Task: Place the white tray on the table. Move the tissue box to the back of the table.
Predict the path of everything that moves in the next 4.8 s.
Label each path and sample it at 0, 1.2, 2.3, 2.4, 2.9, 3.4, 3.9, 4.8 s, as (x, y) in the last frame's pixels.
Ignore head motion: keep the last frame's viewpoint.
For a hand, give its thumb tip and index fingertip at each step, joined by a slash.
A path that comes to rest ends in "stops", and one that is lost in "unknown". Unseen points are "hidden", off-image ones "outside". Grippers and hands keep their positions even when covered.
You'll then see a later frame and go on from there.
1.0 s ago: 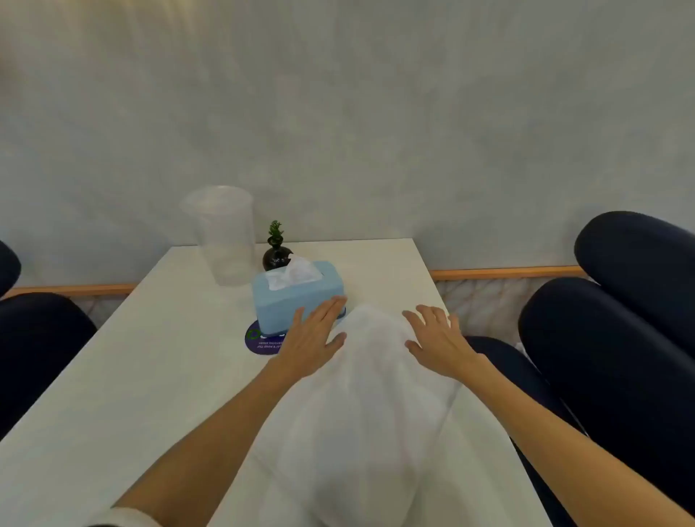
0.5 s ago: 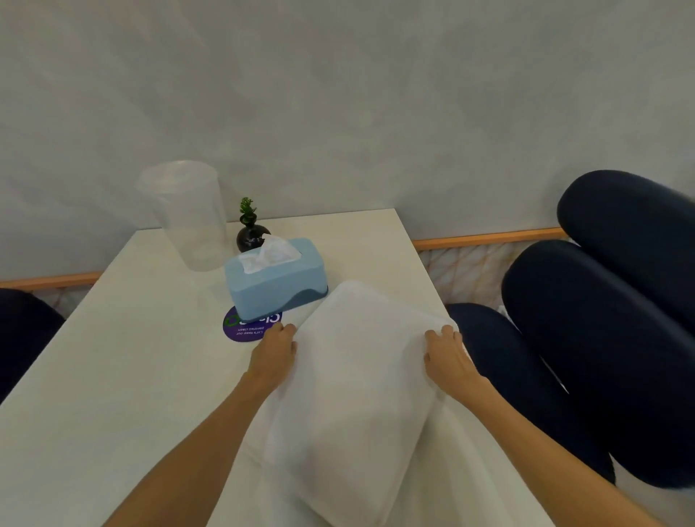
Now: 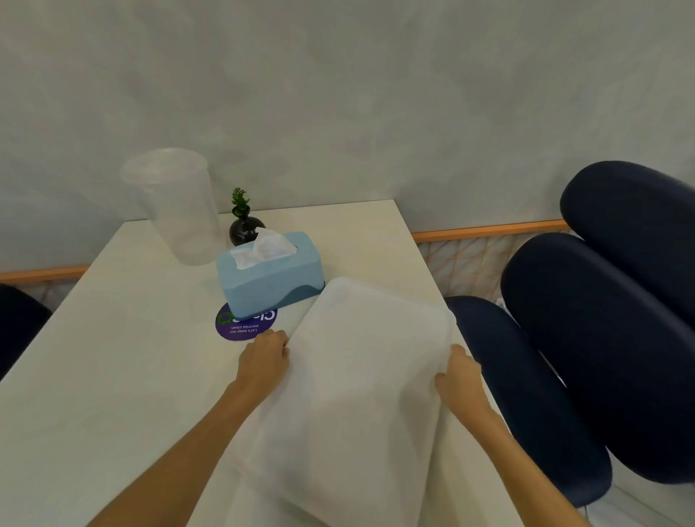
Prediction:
white plastic tray: (353, 391) (396, 381) (415, 393) stops
light blue tissue box: (269, 273) (269, 273) (265, 268) (264, 267) (251, 266) (313, 226) (353, 213) (353, 197)
left hand: (283, 345)/(283, 345) (318, 355)/(312, 360) (216, 280)/(216, 295) (223, 276)/(226, 291) (219, 270)/(225, 282) (281, 230)/(278, 235) (325, 206)/(323, 219) (328, 189)/(325, 205)
right hand: (444, 373)/(446, 356) (452, 318)/(451, 312) (313, 244)/(317, 253) (306, 241)/(311, 254) (288, 238)/(292, 251) (351, 210)/(351, 220) (386, 201)/(385, 211) (385, 181)/(385, 196)

